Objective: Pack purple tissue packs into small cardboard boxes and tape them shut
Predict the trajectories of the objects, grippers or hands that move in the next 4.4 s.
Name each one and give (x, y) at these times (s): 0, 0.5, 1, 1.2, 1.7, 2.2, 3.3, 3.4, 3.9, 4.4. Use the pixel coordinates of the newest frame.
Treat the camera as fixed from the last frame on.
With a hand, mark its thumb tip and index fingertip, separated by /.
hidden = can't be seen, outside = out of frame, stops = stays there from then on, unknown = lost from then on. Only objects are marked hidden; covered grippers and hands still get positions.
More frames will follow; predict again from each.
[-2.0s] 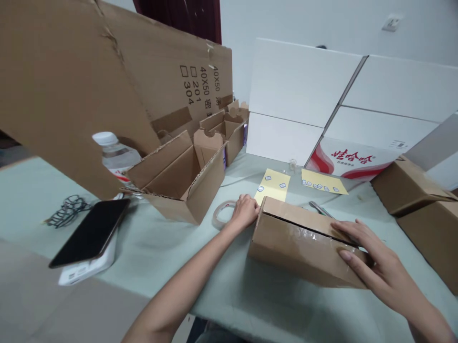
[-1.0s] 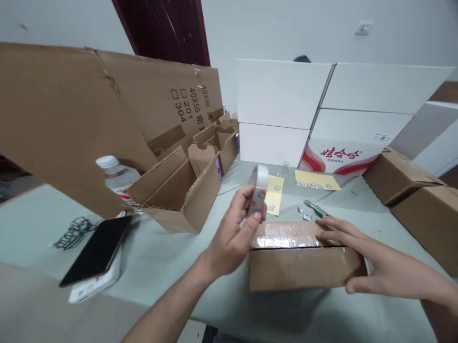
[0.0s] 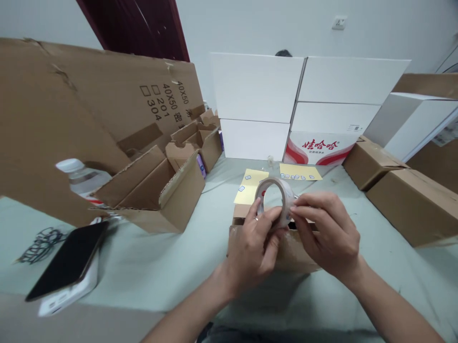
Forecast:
small brown cardboard box: (279, 243) (279, 243) (279, 243) (279, 243) (282, 237) (280, 234) (277, 237) (277, 237) (276, 236) (281, 235)
roll of clear tape: (274, 203) (286, 203) (281, 192) (270, 199) (260, 204) (259, 202) (260, 203) (256, 201) stops
left hand: (276, 230)/(288, 212) (262, 223)/(272, 218) (259, 190)/(257, 180) (253, 185)/(254, 174) (248, 188)/(248, 177) (245, 191)/(248, 182) (256, 195)/(264, 182) (256, 194)/(254, 178) (242, 201)/(243, 190) (240, 201)/(240, 195)
right hand: (298, 212)/(290, 217) (317, 189)/(315, 193) (312, 204)/(310, 211) (322, 211)/(320, 218) (314, 231)/(310, 239) (306, 226)/(302, 233) (295, 262)/(285, 235) (291, 270)/(280, 231) (281, 279)/(265, 225) (320, 209)/(321, 204)

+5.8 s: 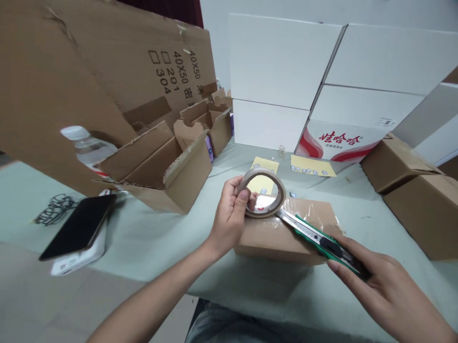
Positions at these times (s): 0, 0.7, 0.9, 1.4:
roll of clear tape: (261, 193) (207, 171) (214, 196) (222, 199)
green utility knife: (323, 244) (355, 207) (340, 197) (326, 203)
left hand: (248, 188)/(248, 182) (196, 167)/(204, 171) (208, 182)/(209, 187) (226, 187)/(226, 178)
right hand: (329, 262)/(317, 234) (349, 227)/(351, 215) (341, 207)/(343, 207) (330, 207)/(331, 199)

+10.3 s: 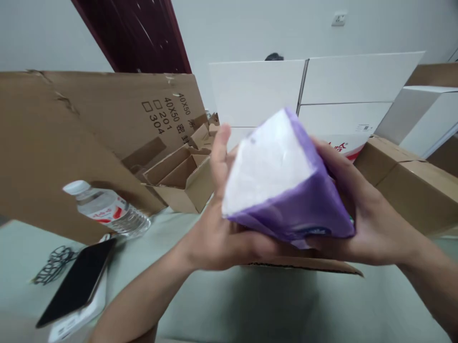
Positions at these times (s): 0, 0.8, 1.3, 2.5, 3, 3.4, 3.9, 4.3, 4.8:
small brown cardboard box: (301, 261) (287, 238) (282, 238) (285, 231) (288, 238) (294, 249) (293, 251) (295, 252) (283, 255)
purple tissue pack: (286, 181) (289, 240) hidden hidden hidden hidden hidden hidden hidden
left hand: (271, 236)/(230, 136) (236, 261)/(244, 266) (241, 232)/(242, 244) (262, 256)/(270, 207) (275, 269)/(279, 215) (308, 299)/(292, 228) (238, 244)/(245, 229) (239, 249)/(246, 231) (254, 269)/(257, 256)
right hand: (301, 245)/(315, 140) (339, 215)/(330, 197) (317, 220)/(310, 215) (322, 230)/(324, 226) (317, 203)/(316, 207) (278, 202)/(279, 197) (346, 212)/(317, 208) (340, 227)/(330, 221) (367, 235)/(329, 228)

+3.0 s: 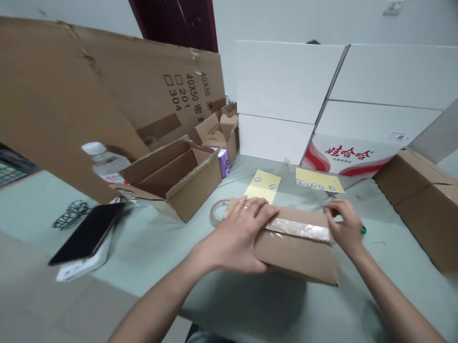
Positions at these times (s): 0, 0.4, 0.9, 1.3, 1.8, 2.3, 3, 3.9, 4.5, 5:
roll of clear tape: (220, 212) (220, 212) (220, 212) (220, 212) (220, 212) (222, 214) (280, 219) (278, 217) (293, 213) (270, 229)
small brown cardboard box: (286, 240) (291, 253) (288, 255) (291, 257) (278, 257) (292, 258) (288, 267) (289, 272) stops
left hand: (266, 269)/(281, 214) (296, 310)/(292, 231) (233, 235)/(243, 221) (233, 240)/(243, 224) (244, 264)/(249, 251) (217, 225)/(221, 224) (272, 238)/(280, 226) (277, 251)/(291, 211) (265, 227)/(264, 211) (258, 202)/(263, 209)
right hand: (324, 211)/(322, 214) (282, 200)/(283, 196) (357, 226)/(323, 215) (346, 241)/(335, 232) (379, 257)/(333, 240) (338, 263)/(330, 248) (314, 255)/(306, 246) (303, 236)/(298, 221) (307, 235)/(312, 248) (301, 256)/(305, 244)

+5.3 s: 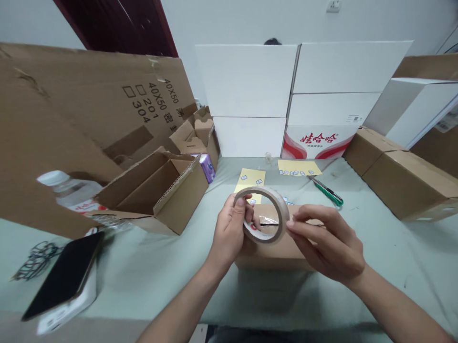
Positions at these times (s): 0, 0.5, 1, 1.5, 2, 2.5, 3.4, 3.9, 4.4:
roll of clear tape: (261, 214) (267, 215) (269, 198) (268, 197) (265, 202) (267, 207) stops
small brown cardboard box: (276, 241) (276, 241) (276, 241) (279, 242) (278, 239) (278, 239) (281, 238) (282, 238) (290, 237)
left hand: (246, 193)/(253, 199) (254, 198)/(251, 201) (252, 181)/(256, 174) (258, 193)/(259, 176) (260, 189)/(262, 178) (266, 192)/(271, 184) (270, 206)/(265, 195) (267, 203)/(264, 201) (264, 203)/(265, 202)
right hand: (296, 227)/(285, 231) (303, 212)/(302, 219) (310, 208)/(310, 216) (300, 217)/(298, 225) (308, 222)/(305, 230) (303, 230)/(300, 236) (286, 270)/(278, 230) (296, 268)/(289, 237) (325, 193)/(327, 188)

